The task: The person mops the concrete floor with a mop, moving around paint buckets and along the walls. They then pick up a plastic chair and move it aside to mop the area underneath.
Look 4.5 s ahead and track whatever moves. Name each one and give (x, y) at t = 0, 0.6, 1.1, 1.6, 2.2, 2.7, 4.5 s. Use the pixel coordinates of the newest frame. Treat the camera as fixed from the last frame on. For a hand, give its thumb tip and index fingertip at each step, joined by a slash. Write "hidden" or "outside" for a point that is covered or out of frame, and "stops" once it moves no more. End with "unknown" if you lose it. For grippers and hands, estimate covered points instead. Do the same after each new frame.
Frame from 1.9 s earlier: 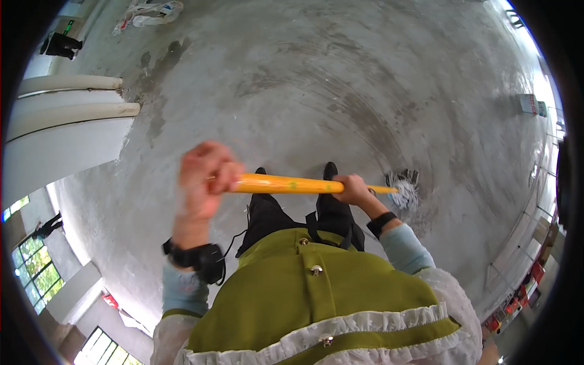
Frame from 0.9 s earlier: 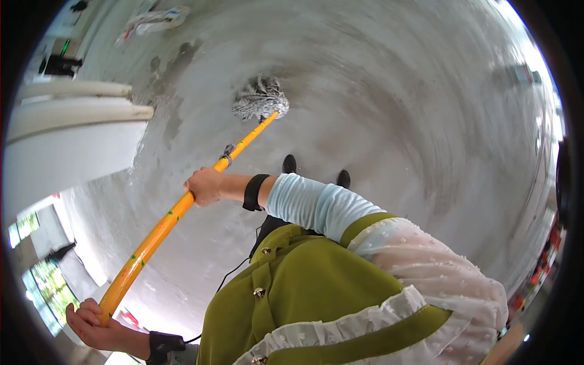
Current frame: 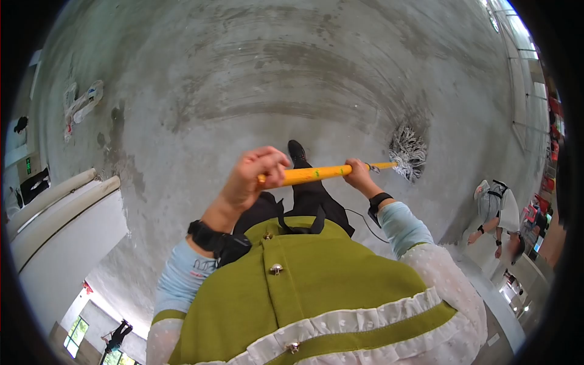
string mop with yellow handle: (336, 171) (157, 242) (144, 269) (269, 283) (345, 290) (376, 253) (480, 166)
left hand: (276, 156)/(286, 167) (91, 345)/(86, 334) outside/(112, 361) (174, 317)/(182, 314) (321, 338)/(327, 341) (409, 271)/(408, 280) (447, 18)/(446, 17)
right hand: (344, 172)/(346, 169) (158, 256)/(155, 252) (151, 274)/(148, 272) (275, 262)/(275, 258) (331, 260)/(336, 258) (351, 231)/(357, 226) (477, 167)/(475, 171)

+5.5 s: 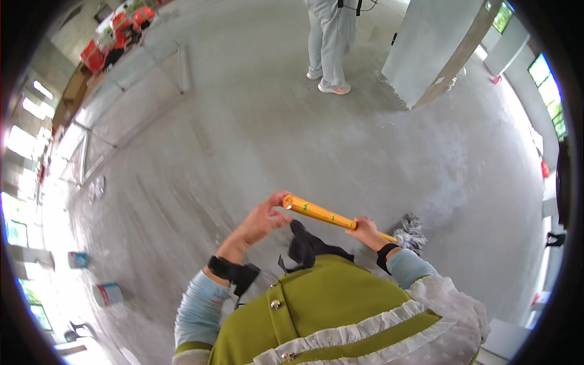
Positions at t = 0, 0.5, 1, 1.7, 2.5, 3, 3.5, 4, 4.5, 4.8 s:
string mop with yellow handle: (343, 222) (264, 163) (207, 141) (139, 74) (108, 118) (116, 176) (84, 170) (69, 172) (78, 172) (85, 178)
left hand: (287, 215)/(287, 200) (211, 123)/(219, 129) (157, 113)/(162, 116) (97, 65)/(107, 67) (78, 112)/(79, 116) (94, 150)/(93, 154) (66, 157)/(67, 159) (47, 182)/(48, 184) (55, 182)/(56, 184) (62, 178)/(63, 180)
right hand: (348, 233)/(357, 228) (274, 188)/(281, 185) (241, 165)/(242, 160) (159, 94)/(159, 92) (127, 130)/(127, 129) (137, 203)/(139, 201) (103, 185)/(104, 182) (80, 177)/(80, 175) (92, 175)/(91, 173) (106, 183)/(105, 182)

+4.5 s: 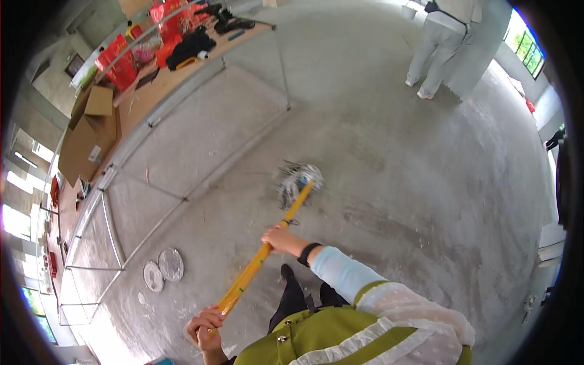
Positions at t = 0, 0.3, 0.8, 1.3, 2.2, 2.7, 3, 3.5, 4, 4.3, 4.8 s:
string mop with yellow handle: (263, 254) (358, 246) (378, 295) (226, 338) (168, 338) (142, 329) (124, 312) (135, 320) (210, 321) (250, 337) (148, 307)
left hand: (203, 324)/(208, 325) (316, 291)/(316, 292) (349, 305)/(346, 312) outside outside (102, 361)/(107, 361) (80, 329)/(85, 333) (85, 340)/(90, 345) (133, 300)/(139, 310) (196, 320)/(198, 327) (95, 288)/(101, 296)
right hand: (270, 248)/(269, 244) (357, 239)/(357, 237) (379, 287)/(379, 286) (252, 317)/(252, 315) (195, 323)/(190, 320) (174, 318)/(171, 313) (157, 309)/(154, 305) (157, 321)/(157, 316) (236, 325)/(241, 320) (281, 341)/(282, 338) (189, 313)/(191, 311)

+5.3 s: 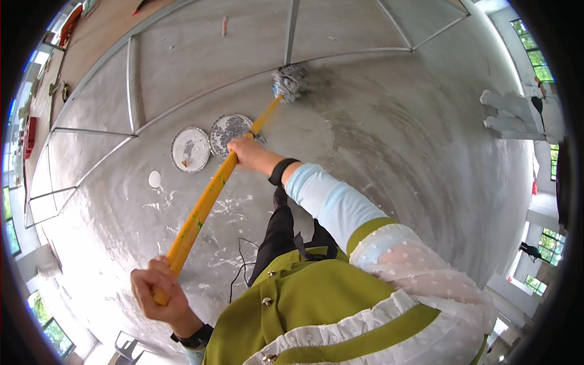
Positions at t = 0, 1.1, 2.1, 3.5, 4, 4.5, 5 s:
string mop with yellow handle: (228, 166) (375, 279) (155, 262) (356, 361) outside (370, 342) (326, 322)
left hand: (133, 280)/(154, 286) (391, 268)/(388, 272) (107, 324)/(113, 326) outside outside unknown
right hand: (234, 159)/(234, 153) (366, 279)/(365, 275) (184, 233)/(181, 227) (349, 353)/(352, 354) (374, 358)/(375, 358) (358, 339)/(360, 342) (314, 324)/(317, 320)

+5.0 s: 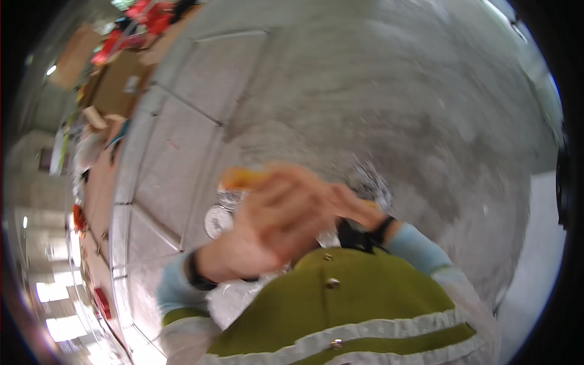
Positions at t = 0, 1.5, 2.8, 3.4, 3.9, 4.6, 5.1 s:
string mop with yellow handle: (328, 193) (379, 225) (179, 323) (268, 334) (254, 329) (150, 319) (176, 339)
left hand: (312, 235)/(307, 227) (336, 206)/(334, 207) (128, 362)/(129, 359) (195, 343)/(199, 340) (183, 332)/(187, 332) (104, 343)/(109, 346) (121, 362)/(121, 359)
right hand: (318, 205)/(317, 198) (386, 230)/(387, 230) (204, 297)/(212, 296) (295, 311)/(296, 311) (284, 310)/(283, 307) (166, 310)/(172, 311) (191, 324)/(198, 325)

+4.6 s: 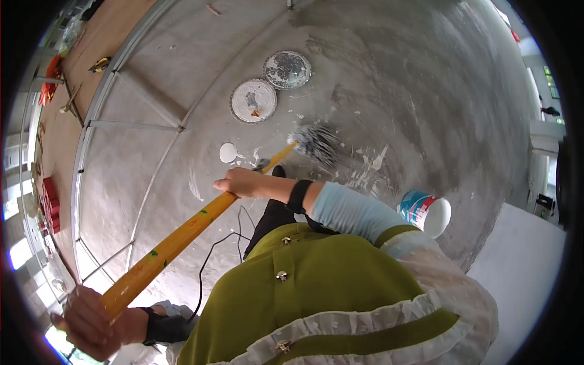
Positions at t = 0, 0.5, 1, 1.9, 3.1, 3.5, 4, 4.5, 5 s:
string mop with yellow handle: (222, 202) (332, 239) (388, 252) (201, 261) (244, 284) (182, 280) (202, 325) (188, 328) (141, 324)
left hand: (66, 323)/(86, 333) outside (407, 284)/(409, 275) outside (118, 322)/(119, 314) (87, 340)/(84, 327) outside outside (112, 354)/(114, 353)
right hand: (222, 187)/(232, 191) (300, 211)/(304, 215) (368, 229)/(366, 236) (193, 219)/(209, 231) (253, 245)/(254, 244) (189, 234)/(193, 233) (203, 272)/(205, 272) (194, 283)/(199, 285) (152, 295)/(157, 296)

